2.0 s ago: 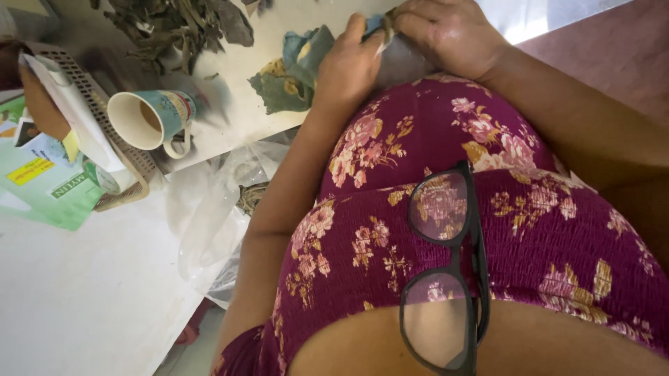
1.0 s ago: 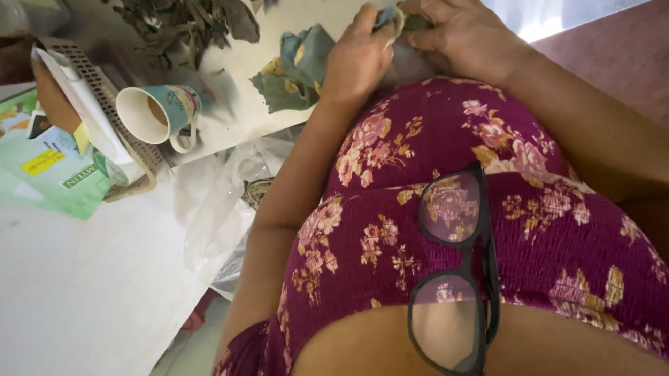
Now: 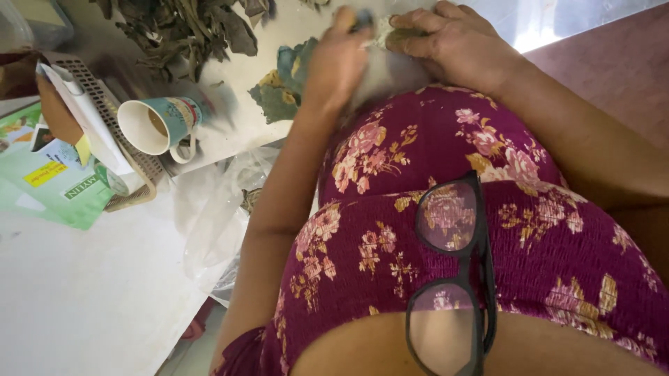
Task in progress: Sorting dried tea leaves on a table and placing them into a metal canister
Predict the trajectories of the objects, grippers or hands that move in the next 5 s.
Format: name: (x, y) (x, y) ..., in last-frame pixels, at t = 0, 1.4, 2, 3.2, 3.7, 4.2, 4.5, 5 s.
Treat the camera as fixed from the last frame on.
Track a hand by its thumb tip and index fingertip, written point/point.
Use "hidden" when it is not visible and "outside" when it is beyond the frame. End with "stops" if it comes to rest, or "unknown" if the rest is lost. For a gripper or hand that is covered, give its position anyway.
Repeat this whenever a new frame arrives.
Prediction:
blue and yellow cloth: (362, 20) (339, 58) (356, 22) (382, 7) (410, 20) outside outside outside
long curled dried leaf: (385, 35) (390, 36) (400, 29) (430, 30) (438, 48) (426, 19) (424, 24) (415, 30)
left hand: (364, 44)/(371, 32) (332, 53)/(335, 35) (352, 27)/(363, 4) (390, 41)/(395, 17) (413, 37)/(391, 48) (363, 16)/outside (375, 28)/(386, 7) (380, 25)/(362, 19)
right hand: (417, 62)/(389, 46) (412, 44)/(418, 39) (416, 32)/(408, 22) (423, 15)/(411, 23) (420, 27)/(406, 31) (423, 17)/(412, 5) (422, 25)/(407, 15) (411, 35)/(403, 18)

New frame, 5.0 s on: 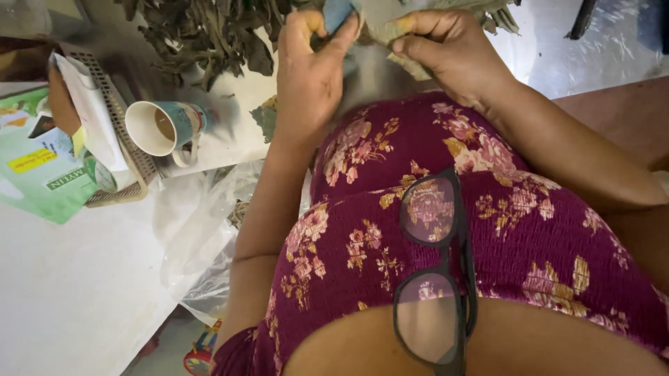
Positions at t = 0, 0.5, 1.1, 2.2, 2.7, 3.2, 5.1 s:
blue and yellow cloth: (338, 15) (382, 35) (367, 29) (413, 62) (395, 73) (371, 72) (371, 49)
long curled dried leaf: (397, 44) (414, 62) (407, 55) hidden (416, 41) outside hidden
left hand: (362, 39)/(345, 34) (386, 60)/(379, 52) (379, 46)/(369, 43) (403, 69)/(393, 72) (383, 82)/(396, 89) (357, 81)/(366, 75) (355, 69)/(365, 53)
right hand: (393, 48)/(385, 33) (402, 28)/(392, 32) (395, 20)/(389, 33) (403, 16)/(400, 23) outside outside unknown

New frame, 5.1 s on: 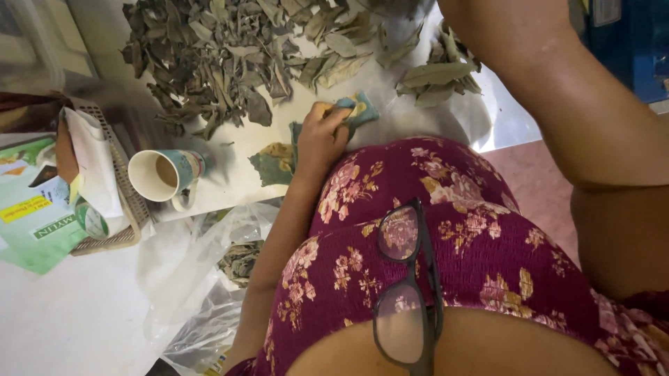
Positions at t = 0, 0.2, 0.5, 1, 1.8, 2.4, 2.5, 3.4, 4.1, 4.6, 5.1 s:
blue and yellow cloth: (355, 110) (357, 109) (359, 107) (289, 130) (314, 109) (297, 125) (297, 125) (296, 127) (299, 132) (313, 132) (309, 134)
pale dried leaf: hidden hidden hidden hidden (355, 104) (361, 102) (361, 102) (358, 99) (340, 92) hidden hidden
left hand: (342, 126)/(350, 113) (342, 125)/(351, 113) (342, 121)/(352, 109) (266, 122)/(259, 96) (343, 115)/(344, 112) (348, 116)/(352, 96) (352, 114)/(352, 102) (352, 124)/(363, 110) (368, 123)/(365, 122) (300, 119)/(301, 122) (285, 116)/(300, 134)

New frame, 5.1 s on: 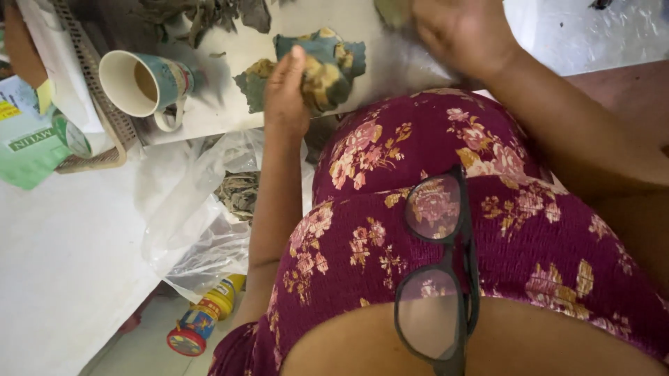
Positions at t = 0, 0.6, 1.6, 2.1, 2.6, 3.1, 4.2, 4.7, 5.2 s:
blue and yellow cloth: (328, 73) (323, 67) (307, 69) (344, 72) (346, 66) (359, 73) (355, 88) (359, 87) (364, 62)
broad green dried leaf: (393, 10) hidden (390, 29) (380, 31) (377, 31) (392, 33) (409, 23) hidden hidden
left hand: (299, 50)/(317, 74) (392, 35)/(397, 20) (372, 22)/(377, 24) (357, 23)/(353, 32) (344, 21)/(346, 25) outside/(375, 36) (372, 49)/(362, 42) (371, 54)/(361, 48) (368, 44)/(361, 44)
right hand: (432, 21)/(425, 36) (415, 51)/(398, 35) (423, 55)/(403, 44) (425, 69)/(404, 55) (425, 53)/(405, 52) (429, 61)/(414, 60) (461, 19)/(456, 5) unknown

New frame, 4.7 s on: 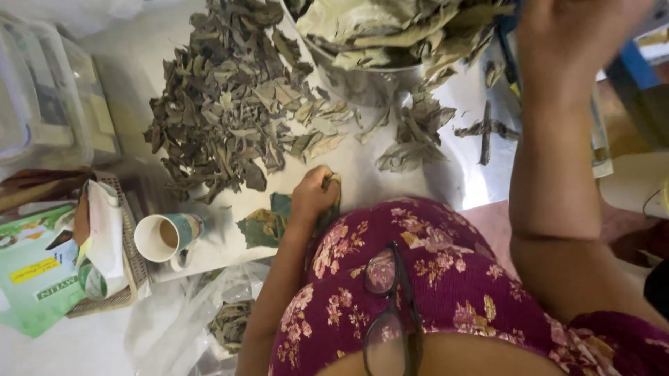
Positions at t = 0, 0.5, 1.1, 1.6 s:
blue and yellow cloth: (330, 204) (334, 187) (326, 185) (320, 191)
gray-green dried leaf: hidden hidden (404, 131) (364, 149)
left hand: (338, 181)/(331, 177) (335, 175)/(331, 175) (324, 172)/(324, 172) (311, 180)/(313, 176)

